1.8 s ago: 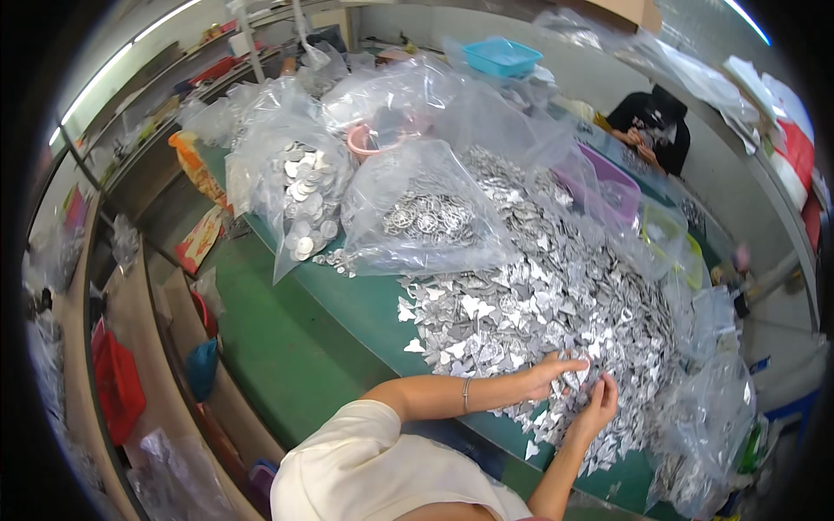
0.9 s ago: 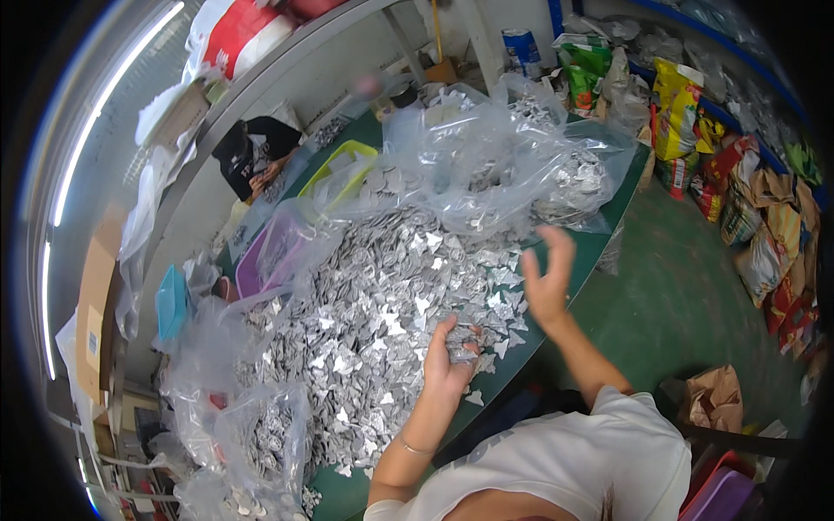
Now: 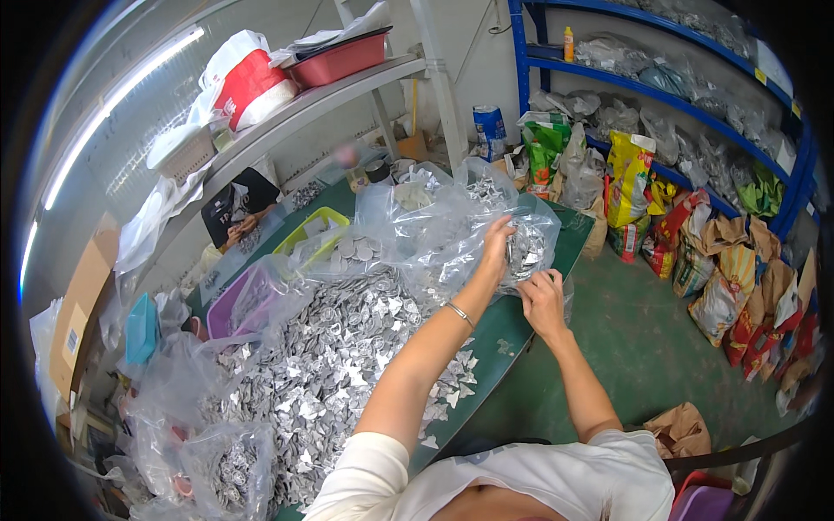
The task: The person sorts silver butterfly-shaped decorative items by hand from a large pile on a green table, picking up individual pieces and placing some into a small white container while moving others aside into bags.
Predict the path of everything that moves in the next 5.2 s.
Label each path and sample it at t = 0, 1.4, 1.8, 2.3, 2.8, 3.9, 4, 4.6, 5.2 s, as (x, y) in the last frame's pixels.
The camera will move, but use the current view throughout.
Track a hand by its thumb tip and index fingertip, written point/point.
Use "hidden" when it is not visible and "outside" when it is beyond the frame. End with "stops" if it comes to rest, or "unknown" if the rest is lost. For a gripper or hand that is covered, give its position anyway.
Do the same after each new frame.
clear plastic bag of silver pieces: (526, 242) (518, 251) (509, 259) stops
bunch of small slender metal pieces: hidden hidden hidden hidden hidden hidden hidden (336, 498) (342, 520)
left hand: (511, 230)/(509, 215) (486, 227)/(474, 217) (467, 303)/(458, 270) (374, 444)/(363, 430) (371, 491)/(326, 491) (368, 464)/(362, 460) (354, 474)/(348, 470) (322, 494)/(318, 491) (324, 509)/(325, 502)
right hand: (522, 290)/(522, 288) (550, 268)/(545, 268) (526, 269)/(539, 245) (485, 319)/(487, 300) (432, 413)/(422, 380) (365, 432)/(352, 428) (353, 446)/(338, 440) (359, 452)/(354, 444) (358, 466)/(340, 449)

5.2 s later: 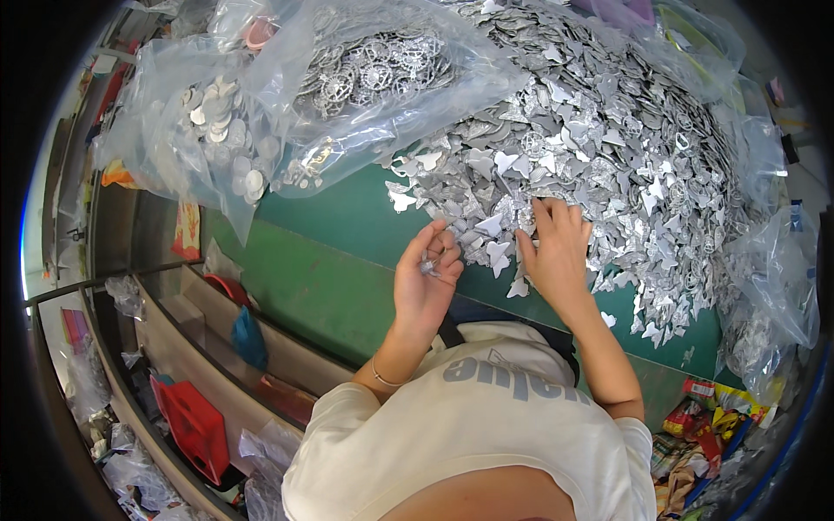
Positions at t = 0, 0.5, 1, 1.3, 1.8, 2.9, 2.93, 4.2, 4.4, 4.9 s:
bunch of small slender metal pieces: (429, 266) (431, 268) hidden hidden hidden (480, 259) (490, 255) hidden hidden hidden
flat silver ornament: hidden (571, 211) (569, 203) (568, 199) hidden (704, 411) (708, 408) hidden hidden hidden
left hand: (427, 230)/(440, 223) (435, 240)/(445, 229) (442, 247)/(451, 237) (431, 243)/(443, 230) (438, 248)/(432, 217) (500, 245)/(504, 207) (510, 241)/(517, 203) (566, 179)/(578, 159) (580, 171)/(595, 154) (612, 300)/(628, 289)
right hand: (521, 236)/(536, 203) (559, 222)/(567, 203) (484, 208)/(495, 184) (549, 193)/(559, 195) (500, 193)/(481, 177) (610, 466)/(631, 449) (628, 449)/(650, 430) unknown

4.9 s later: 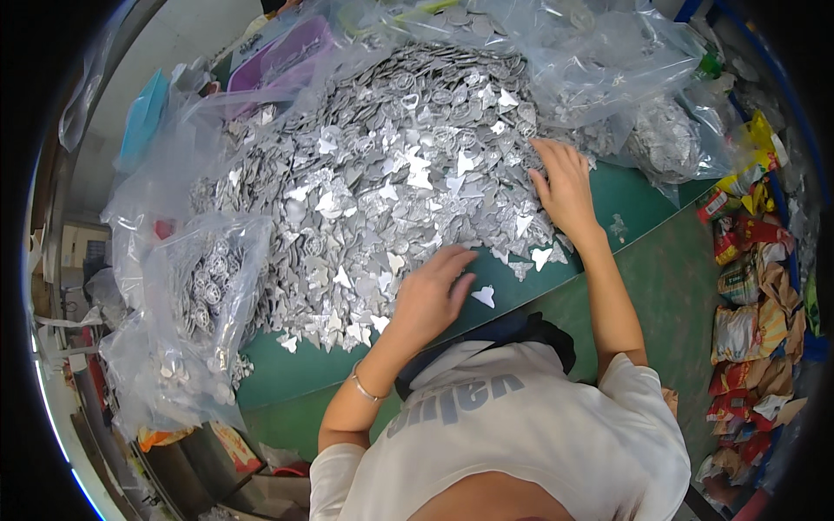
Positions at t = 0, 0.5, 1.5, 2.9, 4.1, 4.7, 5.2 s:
bunch of small slender metal pieces: hidden hidden (471, 312) (439, 318) (444, 288) (469, 300) (484, 299)
bunch of openwork silver wheel ornaments: hidden hidden (563, 231) hidden (545, 174) (559, 179) (570, 183)
left hand: (469, 279)/(473, 257) (466, 293)/(473, 278) (489, 298)/(494, 288) (452, 302)/(459, 294) (436, 266)/(448, 242) (473, 281)/(486, 255) (488, 275)/(503, 255)
right hand: (535, 170)/(535, 153) (550, 182)/(550, 157) (551, 227)/(560, 218) (526, 161)/(519, 153) (529, 168)/(532, 165) (559, 182)/(571, 177) (563, 181)/(569, 172)

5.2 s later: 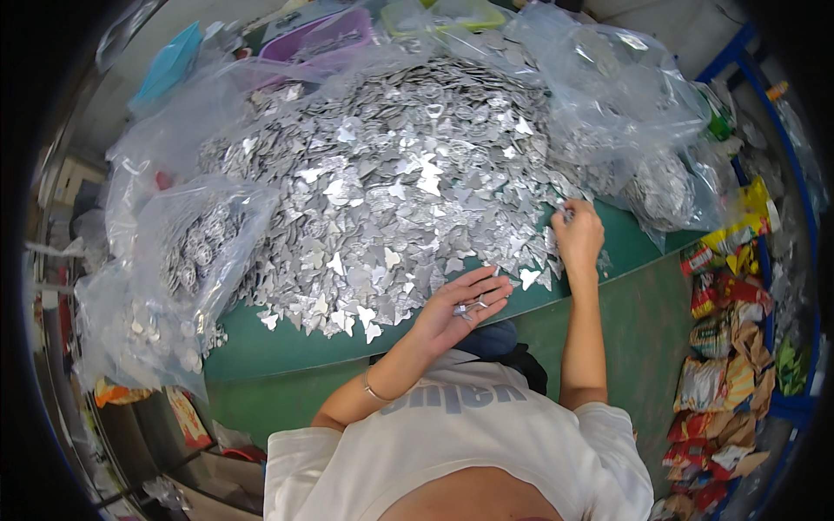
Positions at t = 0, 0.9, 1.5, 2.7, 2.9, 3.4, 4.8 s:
bunch of small slender metal pieces: (469, 307) (450, 282) hidden hidden hidden hidden hidden
bunch of openwork silver wheel ornaments: (567, 215) (526, 245) (543, 258) (427, 350) (414, 352) (395, 361) (365, 300)
left hand: (478, 286)/(494, 270) (445, 255)/(460, 250) (346, 3)/(351, 6) (427, 325)/(444, 319) (417, 326)/(427, 334) (394, 342)/(411, 333) (355, 266)/(370, 267)
right hand: (561, 212)/(568, 204) (497, 240)/(491, 234) (544, 234)/(533, 219) (427, 262)/(422, 242) (383, 262)/(374, 233) (376, 246)/(371, 233) (371, 238)/(366, 216)

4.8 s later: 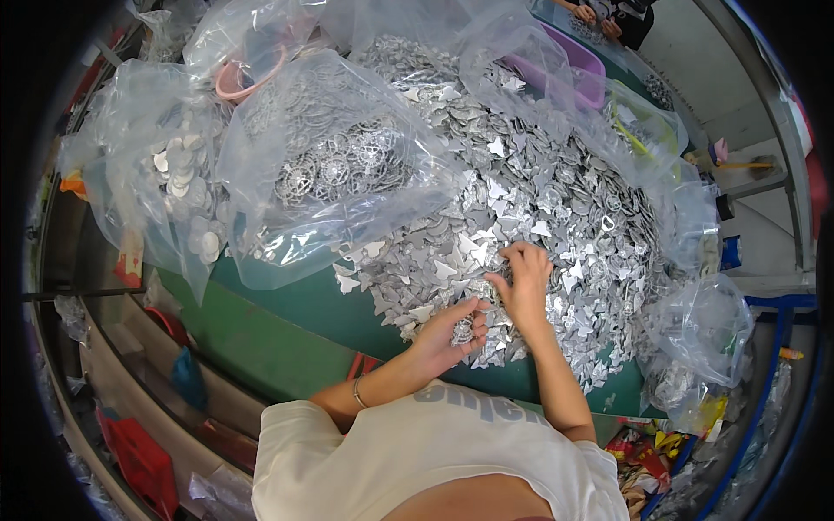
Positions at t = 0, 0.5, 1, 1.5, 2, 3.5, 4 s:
bunch of openwork silver wheel ornaments: (463, 331) (470, 320) (475, 316) (468, 326) (470, 335) (454, 337) (455, 336)
left hand: (476, 299)/(486, 307) (480, 296)/(490, 287) (480, 287)/(491, 283) (477, 299)/(487, 306) (483, 307)/(489, 317) (464, 312)/(471, 320) (464, 313)/(471, 319)
right hand: (491, 275)/(504, 257) (503, 269)/(510, 263) (504, 291)/(505, 287) (510, 271)/(517, 265) (494, 289)/(505, 269) (514, 252)/(517, 244) (526, 260)/(529, 249)

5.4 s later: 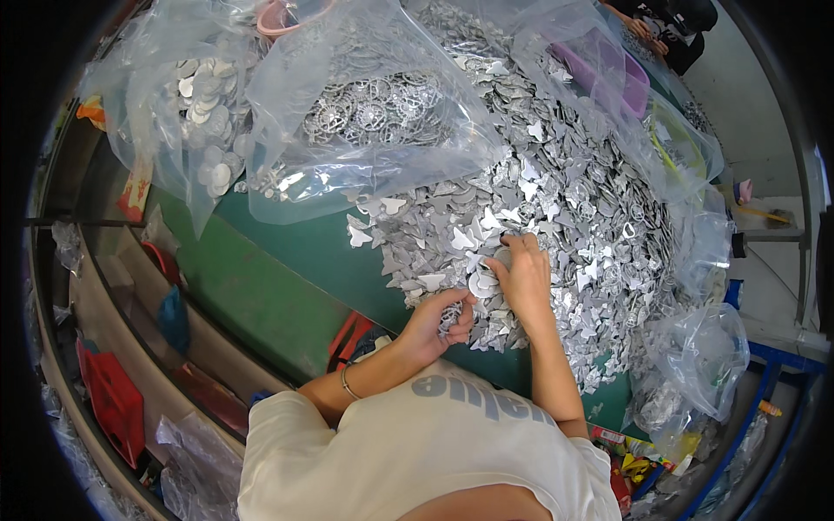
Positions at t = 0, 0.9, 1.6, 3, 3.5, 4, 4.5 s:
bunch of openwork silver wheel ornaments: (450, 318) (440, 327) (421, 355) (435, 338) (497, 202) (486, 204) (491, 243)
bunch of plain silver discs: hidden (549, 263) hidden (571, 280) (559, 231) (554, 240) (549, 250)
left hand: (463, 293)/(471, 303) (451, 302)/(460, 312) (431, 330)/(440, 344) (450, 312)/(458, 327) (526, 209)/(533, 195) (510, 212)/(517, 201) (513, 204)/(531, 226)
right hand: (492, 263)/(507, 243) (558, 245)/(546, 243) (485, 286)/(497, 275) (590, 255)/(573, 238) (542, 223)/(550, 212) (529, 224)/(541, 203) (542, 232)/(543, 223)

